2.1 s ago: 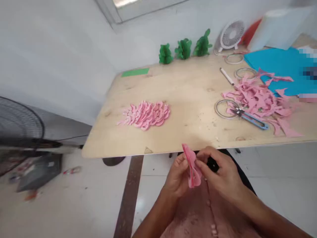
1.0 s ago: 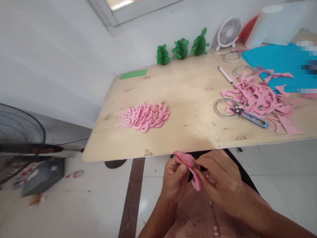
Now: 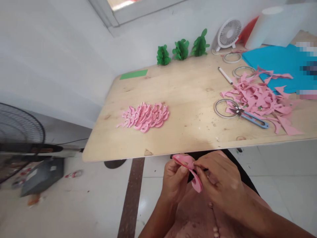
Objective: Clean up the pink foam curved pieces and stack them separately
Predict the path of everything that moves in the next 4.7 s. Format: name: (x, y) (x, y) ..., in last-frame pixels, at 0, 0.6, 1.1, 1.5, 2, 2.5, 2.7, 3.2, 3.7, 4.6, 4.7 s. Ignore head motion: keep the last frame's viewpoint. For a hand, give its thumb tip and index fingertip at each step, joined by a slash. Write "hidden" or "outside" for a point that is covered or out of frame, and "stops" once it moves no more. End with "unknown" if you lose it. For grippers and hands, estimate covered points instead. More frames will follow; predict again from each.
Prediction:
small stack of pink foam curved cutouts: (190, 168) (190, 168) (190, 167) (190, 168) (191, 169) (192, 168) (193, 165) (189, 161) (193, 164) (194, 167) (194, 167)
right hand: (200, 167)/(195, 171) (200, 170)/(193, 173) (199, 167)/(193, 170) (200, 166)/(193, 170) (206, 159)/(203, 165) (209, 160)/(205, 161) (199, 176)/(198, 176) (197, 168)/(197, 175) (206, 163)/(201, 161) (217, 143)/(211, 141) (209, 152)/(202, 157)

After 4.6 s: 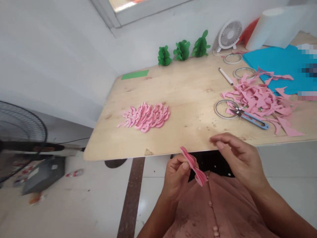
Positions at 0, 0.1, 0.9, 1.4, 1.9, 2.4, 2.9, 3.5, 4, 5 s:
small stack of pink foam curved cutouts: (194, 167) (194, 167) (194, 172) (195, 173) (196, 168) (196, 169) (197, 173) (199, 177) (200, 172) (196, 162)
left hand: (189, 164)/(190, 167) (190, 165)/(191, 168) (191, 171)/(193, 169) (191, 169)/(193, 170) (193, 167)/(193, 169) (194, 168)/(196, 171) (194, 172)/(198, 173) (195, 177)/(199, 178) (196, 171)/(197, 176) (194, 165)/(190, 154)
right hand: (216, 143)/(211, 141) (208, 152)/(202, 157) (195, 164)/(190, 172) (196, 166)/(192, 173) (195, 162)/(191, 159) (194, 163)/(191, 160) (196, 163)/(193, 163) (198, 163)/(198, 164) (196, 158)/(199, 158) (199, 158)/(197, 160)

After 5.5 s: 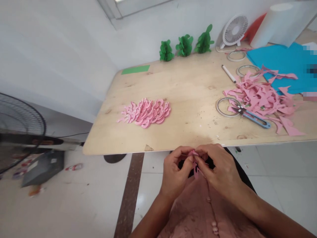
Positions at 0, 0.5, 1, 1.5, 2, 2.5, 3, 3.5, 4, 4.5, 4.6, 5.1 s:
small stack of pink foam curved cutouts: (195, 160) (196, 170) (196, 168) (196, 168) (198, 175) (198, 175) (196, 166) stops
left hand: (194, 156)/(197, 153) (194, 156)/(196, 157) (192, 154)/(195, 155) (191, 155)/(194, 158) (192, 156)/(196, 160) (192, 156)/(196, 159) (191, 155)/(195, 156) (192, 155)/(196, 156) (193, 156)/(197, 158) (192, 152)/(196, 154) stops
right hand: (197, 156)/(196, 157) (196, 156)/(196, 156) (199, 155)/(197, 160) (198, 155)/(194, 158) (198, 154)/(195, 159) (198, 154)/(196, 158) (202, 152)/(200, 155) (200, 156)/(196, 156) (201, 153)/(197, 156) (214, 151)/(211, 151) (213, 151)/(209, 151) (199, 156)/(197, 156)

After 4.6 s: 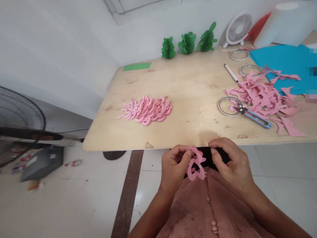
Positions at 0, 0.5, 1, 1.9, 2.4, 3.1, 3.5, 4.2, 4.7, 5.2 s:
small stack of pink foam curved cutouts: (196, 163) (195, 162) (198, 159) (196, 155) (195, 153) (193, 151) stops
left hand: (193, 150)/(196, 153) (194, 151)/(197, 152) (195, 150)/(197, 147) (201, 155)/(198, 151) (199, 155)/(197, 149) (198, 155)/(197, 154) (198, 155)/(198, 153) stops
right hand: (214, 150)/(210, 150) (200, 154)/(197, 154) (201, 152)/(198, 156) (201, 152)/(196, 152) (203, 151)/(200, 156) (202, 155)/(198, 157) (202, 154)/(199, 155) (203, 154)/(200, 155) (205, 154)/(200, 154) (205, 153)/(202, 156)

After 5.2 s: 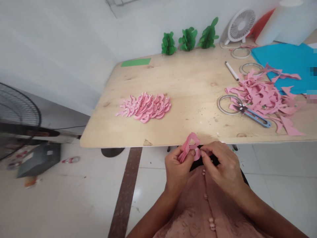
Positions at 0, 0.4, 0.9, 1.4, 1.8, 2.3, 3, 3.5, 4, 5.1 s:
small stack of pink foam curved cutouts: (191, 147) (191, 148) (192, 149) (190, 148) (190, 148) (189, 148) (190, 149) (191, 148) (192, 147) (198, 146)
left hand: (195, 151)/(196, 150) (196, 152)/(198, 150) (195, 154)/(198, 156) (195, 152)/(197, 151) (195, 153)/(197, 153) (194, 151)/(192, 154) (195, 153)/(194, 156) (196, 153)/(196, 152) (197, 153)/(197, 152) (199, 157)/(194, 148)
right hand: (204, 151)/(201, 154) (201, 152)/(198, 155) (201, 152)/(199, 156) (201, 151)/(197, 155) (201, 151)/(197, 155) (224, 144)/(223, 147) (201, 154)/(198, 159) (200, 155)/(198, 160) (199, 153)/(199, 157) (200, 153)/(199, 156)

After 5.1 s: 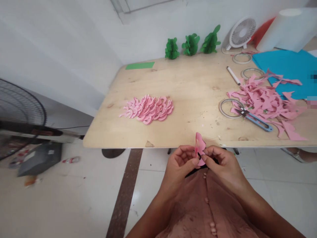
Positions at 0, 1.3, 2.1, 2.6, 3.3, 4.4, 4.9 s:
small stack of pink foam curved cutouts: (200, 149) (197, 152) (197, 155) (197, 155) (196, 154) (199, 153) (197, 160)
left hand: (201, 160)/(196, 151) (194, 151)/(197, 150) (195, 152)/(195, 158) (195, 153)/(195, 159) (195, 153)/(195, 158) (197, 167)/(196, 170) (197, 157)/(195, 163)
right hand: (202, 155)/(200, 159) (201, 157)/(199, 162) (199, 160)/(195, 163) (199, 160)/(195, 163) (199, 158)/(197, 165) (200, 159)/(200, 165) (200, 161)/(198, 167)

